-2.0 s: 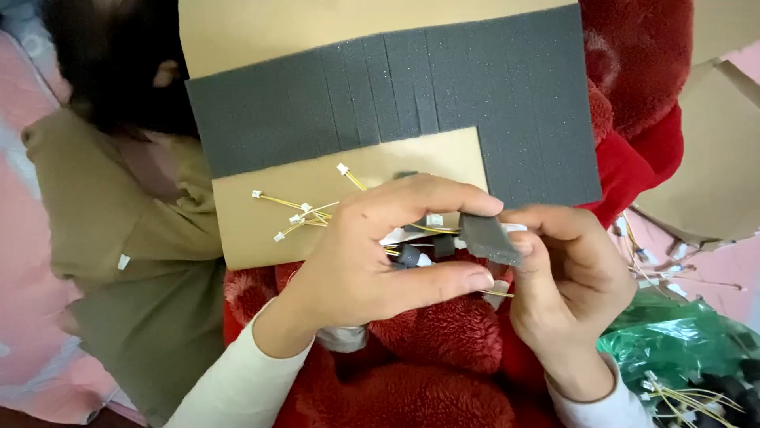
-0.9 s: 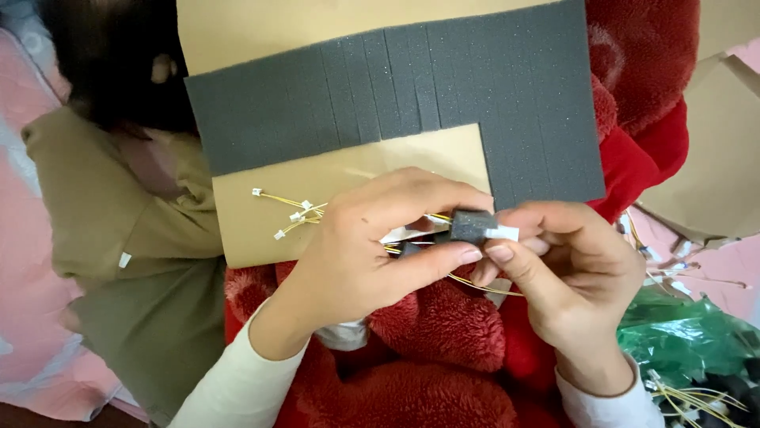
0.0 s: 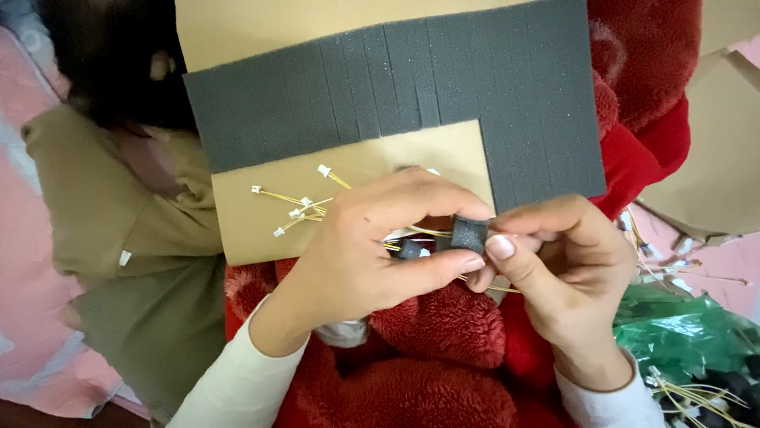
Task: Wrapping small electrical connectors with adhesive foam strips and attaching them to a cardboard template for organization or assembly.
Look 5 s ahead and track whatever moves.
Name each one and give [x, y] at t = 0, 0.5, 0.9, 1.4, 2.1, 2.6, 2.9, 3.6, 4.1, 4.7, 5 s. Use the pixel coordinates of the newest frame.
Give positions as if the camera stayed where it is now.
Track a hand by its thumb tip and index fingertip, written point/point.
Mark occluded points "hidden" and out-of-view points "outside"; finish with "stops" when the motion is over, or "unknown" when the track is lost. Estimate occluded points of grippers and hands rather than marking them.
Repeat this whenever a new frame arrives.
foam-wrapped connector with yellow wires: [469, 234] [468, 242] [391, 147] [391, 163] stops
white connector with yellow wires: [465, 279] [465, 279] [450, 272] [501, 302] [637, 134] [542, 113] [528, 112] [589, 186] [555, 203] [495, 215] [489, 216]
dark gray foam strip: hidden hidden hidden hidden [495, 168] [508, 156] [516, 183] [485, 187] [463, 189] [452, 240] [455, 235]
left hand: [468, 266]/[484, 219] [472, 255]/[463, 251] [407, 210]/[402, 169] [473, 293]/[472, 288] [500, 203]/[504, 194] [502, 176]/[493, 172] [485, 182]/[485, 191] [493, 254]/[464, 224] [440, 190]/[454, 172] [473, 226]/[454, 239] [464, 215]/[468, 222]
right hand: [498, 245]/[511, 234] [483, 247]/[476, 231] [540, 304]/[533, 300] [530, 314]/[526, 306] [617, 142]/[594, 145] [530, 119]/[512, 132] [521, 116]/[504, 128] [598, 186]/[568, 199] [563, 196]/[531, 213] [506, 217]/[508, 199] [512, 226]/[505, 213]

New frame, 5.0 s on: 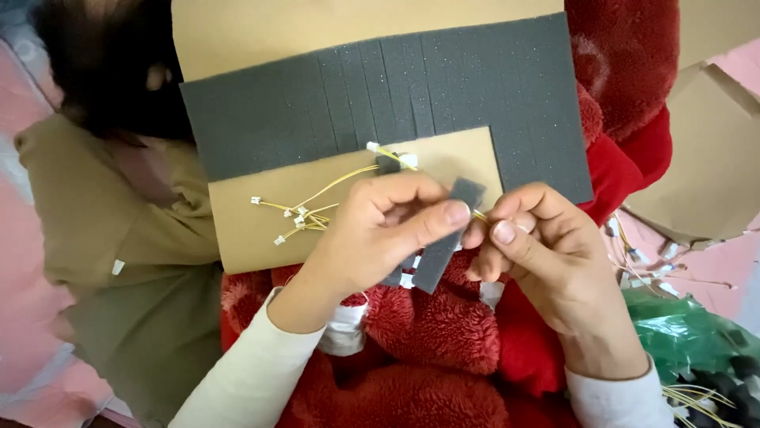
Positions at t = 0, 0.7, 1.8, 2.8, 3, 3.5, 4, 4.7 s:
white connector with yellow wires: [481, 216] [489, 216] [482, 220] [457, 250] [461, 248] [485, 247] [496, 241] [501, 241]
dark gray foam strip: [449, 235] [451, 248] [474, 222] [470, 205] [470, 176] [488, 200] [485, 241] [484, 243]
left hand: [458, 216]/[462, 223] [473, 229]/[472, 241] [479, 239]/[466, 227] [477, 212]/[442, 212] [452, 222]/[447, 138] [463, 244]/[469, 143] [470, 262]/[489, 220] [474, 266]/[493, 227]
right hand: [504, 227]/[497, 214] [516, 228]/[517, 217] [514, 240]/[514, 225] [472, 271]/[476, 261] [478, 269]/[486, 253] [504, 253]/[508, 235] [519, 250]/[528, 226] [512, 254]/[521, 231]

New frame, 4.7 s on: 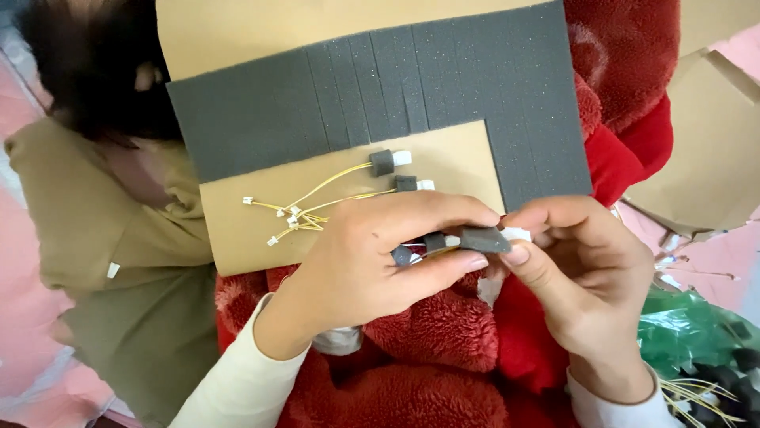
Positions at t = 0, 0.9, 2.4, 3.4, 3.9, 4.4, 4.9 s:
white connector with yellow wires: [499, 238] [492, 244] [434, 226] hidden hidden hidden hidden
dark gray foam strip: [482, 240] [474, 242] [419, 227] hidden hidden hidden hidden
bunch of foam-wrapped connectors: [407, 244] [407, 244] [407, 244] [408, 234] [524, 248] outside outside
green plastic bag of connectors: [701, 351] [701, 351] [701, 351] [701, 351] [701, 351] [701, 351] outside
left hand: [472, 264]/[491, 224] [469, 274]/[483, 228] [421, 234]/[430, 223] [369, 255]/[416, 212] [491, 298]/[507, 197] [619, 358]/[673, 322] [737, 306]/outside
right hand: [511, 250]/[520, 227] [504, 272]/[520, 224] [461, 256]/[454, 213] [475, 241]/[457, 237] [470, 345]/[463, 228] outside outside

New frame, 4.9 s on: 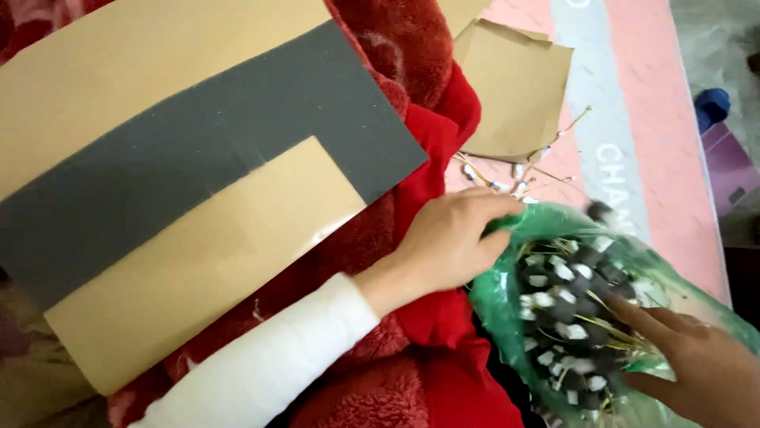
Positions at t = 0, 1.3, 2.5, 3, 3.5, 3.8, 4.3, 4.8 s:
green plastic bag of connectors: [594, 315] [573, 316] [533, 278] [531, 270] [565, 301] stops
creased brown backing paper: [513, 93] [513, 93] [503, 95] outside outside [553, 97] stops
bunch of bare wired connectors: [511, 178] [511, 178] [511, 178] [511, 178] [511, 178] [511, 178] [475, 189] [511, 194]
left hand: [501, 233]/[518, 211] [497, 270]/[514, 254] [520, 351]/[539, 347] [504, 340]/[525, 331] [492, 89]/[450, 58] [452, 121]/[430, 60] [414, 72]/[407, 32] [480, 164]/[480, 158]
right hand: [631, 383]/[611, 296] [590, 177]/[585, 173] [505, 174]/[494, 145] [602, 8]/outside outside [517, 112]/[559, 115] [434, 146]/[432, 136] [460, 239]/[465, 216]

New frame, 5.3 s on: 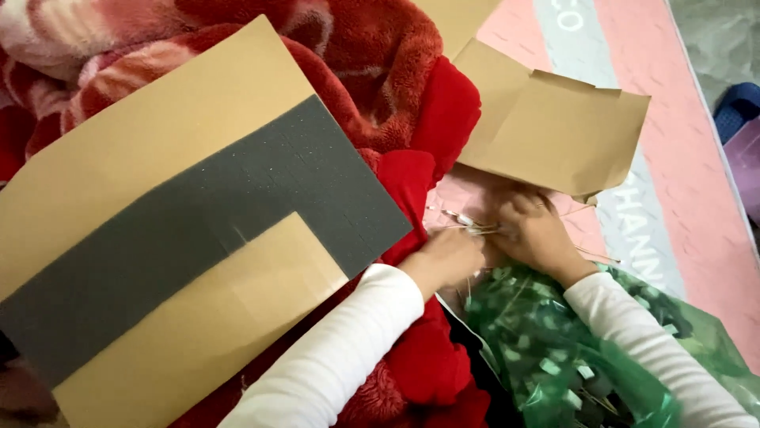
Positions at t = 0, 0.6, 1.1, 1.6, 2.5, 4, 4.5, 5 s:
bunch of bare wired connectors: [477, 226] [506, 224] [505, 234] [502, 238] [247, 327] [175, 373] outside [147, 402]
left hand: [469, 255]/[468, 264] [471, 257]/[491, 182] [477, 243]/[477, 233] [492, 253]/[488, 244] [248, 375]/[207, 373] [197, 380]/[186, 328] [98, 417]/[115, 372] [161, 411]/[178, 370]
right hand: [491, 241]/[501, 214] [520, 245]/[501, 179] [562, 224]/[541, 201] [529, 242]/[513, 221] [358, 292]/[332, 253] [494, 220]/[493, 216] [246, 376]/[198, 343] [301, 427]/[287, 416]

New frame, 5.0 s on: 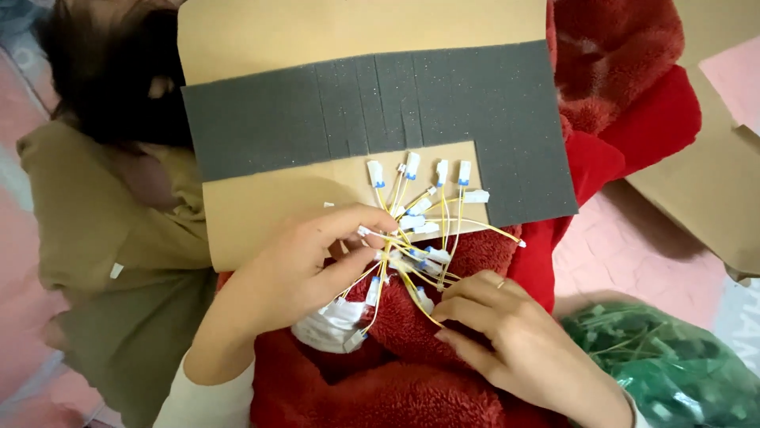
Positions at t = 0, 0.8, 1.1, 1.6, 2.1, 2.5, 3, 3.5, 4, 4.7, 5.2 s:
bunch of bare wired connectors: [404, 244] [417, 247] [423, 247] [437, 281] stops
white and blue connector with yellow wires: hidden [489, 232] [490, 239] [620, 241] [538, 224] [548, 220] [536, 220] [540, 207] [522, 198] [561, 283] [561, 278]
dark gray foam strip: hidden hidden hidden hidden [481, 187] [484, 182] [474, 151] [496, 180] [490, 260] [513, 280] [521, 281]
left hand: [364, 261]/[390, 235] [480, 241]/[444, 235] [454, 242]/[439, 251] [494, 218]/[505, 177] [478, 250]/[457, 245] [494, 231]/[502, 212] [448, 149]/[457, 151] [472, 213]/[481, 209] [472, 230]/[487, 222] [503, 378]/[494, 252] [516, 364]/[526, 239]
right hand: [446, 339]/[437, 323] [500, 265]/[496, 250] [518, 236]/[522, 192] [656, 218]/[626, 193] [571, 203]/[556, 191] [580, 203]/[562, 192] [555, 204]/[535, 182] [537, 212]/[521, 144] [520, 202]/[494, 147] [543, 306]/[498, 231] [550, 302]/[507, 208]

